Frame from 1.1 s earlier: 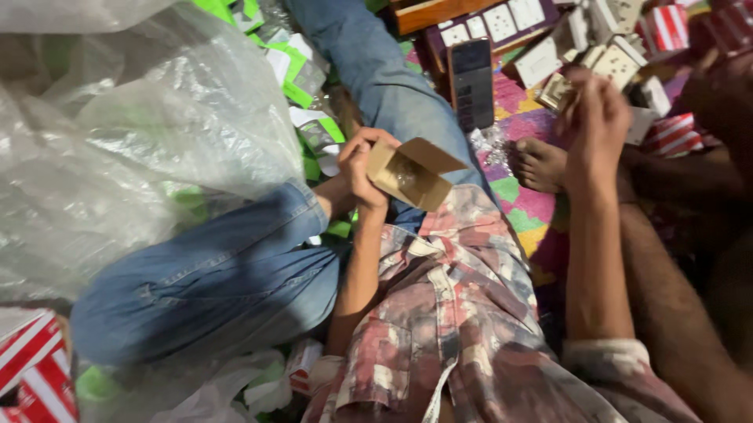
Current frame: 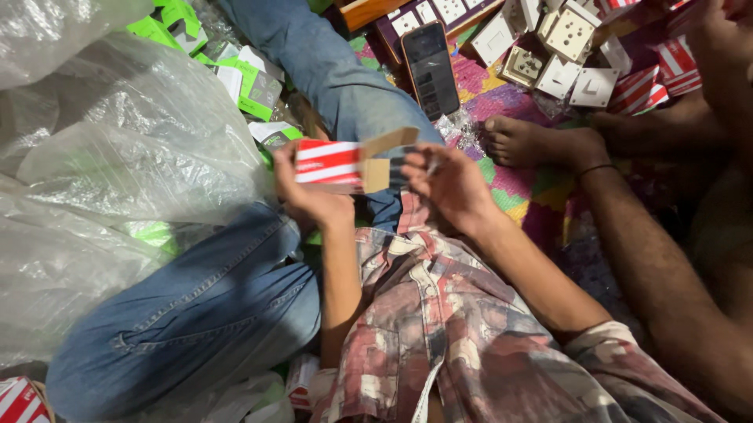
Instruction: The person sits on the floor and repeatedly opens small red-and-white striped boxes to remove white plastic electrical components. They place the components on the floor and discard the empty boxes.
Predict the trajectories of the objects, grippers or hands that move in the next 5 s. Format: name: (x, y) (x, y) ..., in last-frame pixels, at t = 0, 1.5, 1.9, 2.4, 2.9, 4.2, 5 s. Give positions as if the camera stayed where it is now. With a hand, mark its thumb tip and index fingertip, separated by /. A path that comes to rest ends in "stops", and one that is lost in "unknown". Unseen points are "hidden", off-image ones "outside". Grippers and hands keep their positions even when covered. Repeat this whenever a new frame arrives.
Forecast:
red-and-white striped box: (341, 165) (507, 99) hidden hidden hidden hidden hidden
red-and-white striped box: (637, 92) (637, 92) (637, 92) (637, 92) (637, 92) hidden (377, 135)
left hand: (279, 155)/(300, 142) (327, 138)/(346, 135) (317, 138)/(338, 132) (324, 135)/(342, 135) (330, 135)/(344, 135) (332, 131)/(349, 136) (390, 153)/(379, 108)
right hand: (440, 143)/(421, 147) (526, 118)/(506, 115) (351, 368)/(321, 365) (476, 121)/(482, 110) (521, 111)/(550, 78) (616, 72)/(647, 54) (437, 117)/(439, 108)

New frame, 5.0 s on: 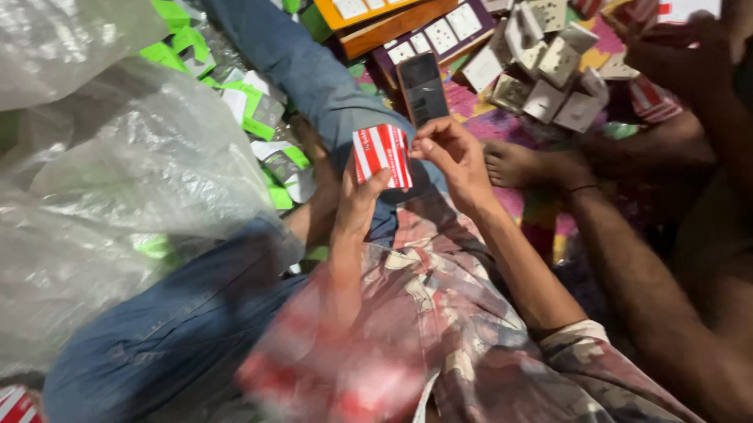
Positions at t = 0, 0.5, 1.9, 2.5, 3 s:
red-and-white striped box: (381, 156) (398, 158) (386, 174) (385, 179) (388, 182)
left hand: (394, 173)/(383, 131) (407, 184)/(377, 132) (374, 173)/(380, 158) (376, 175)/(383, 163) (378, 181)/(383, 164)
right hand: (438, 139)/(440, 131) (409, 187)/(413, 133) (421, 173)/(411, 149) (418, 182)/(411, 150) (424, 191)/(404, 150)

